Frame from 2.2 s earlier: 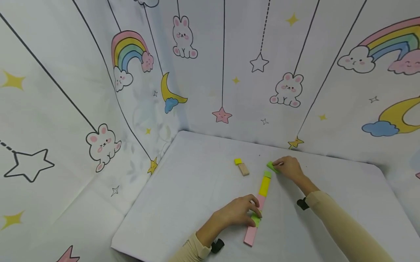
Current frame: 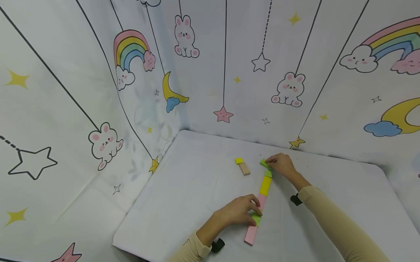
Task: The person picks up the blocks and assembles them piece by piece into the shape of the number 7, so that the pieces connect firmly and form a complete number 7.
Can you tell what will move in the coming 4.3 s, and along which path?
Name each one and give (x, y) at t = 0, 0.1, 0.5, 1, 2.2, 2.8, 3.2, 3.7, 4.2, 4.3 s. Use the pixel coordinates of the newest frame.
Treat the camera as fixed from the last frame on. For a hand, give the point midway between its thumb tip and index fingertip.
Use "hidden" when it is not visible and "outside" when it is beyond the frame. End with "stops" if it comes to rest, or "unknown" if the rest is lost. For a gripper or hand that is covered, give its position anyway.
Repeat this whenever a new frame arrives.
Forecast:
green rectangular block: (265, 164) (265, 164) (262, 164) (260, 165) (257, 168) stops
right hand: (269, 163) (268, 163) (266, 163) (263, 163) (260, 166) stops

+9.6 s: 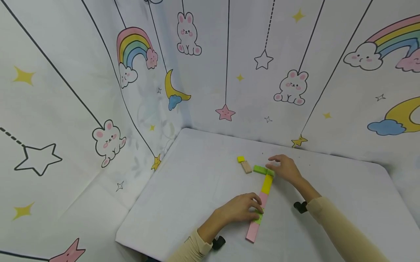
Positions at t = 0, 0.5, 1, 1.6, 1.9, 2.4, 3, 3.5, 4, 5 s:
left hand: (262, 217) (261, 215) (263, 214) (251, 185) (245, 173) (247, 165) stops
right hand: (269, 164) (269, 176) (268, 191) (262, 201) stops

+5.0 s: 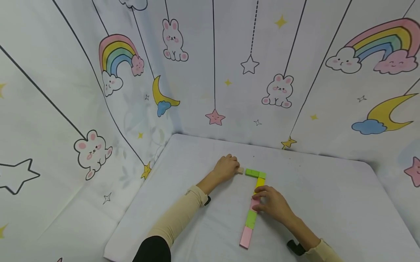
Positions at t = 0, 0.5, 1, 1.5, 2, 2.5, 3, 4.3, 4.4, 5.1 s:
left hand: (240, 168) (241, 169) (242, 169) (242, 169) (243, 170) (243, 170) (241, 169) (230, 165) stops

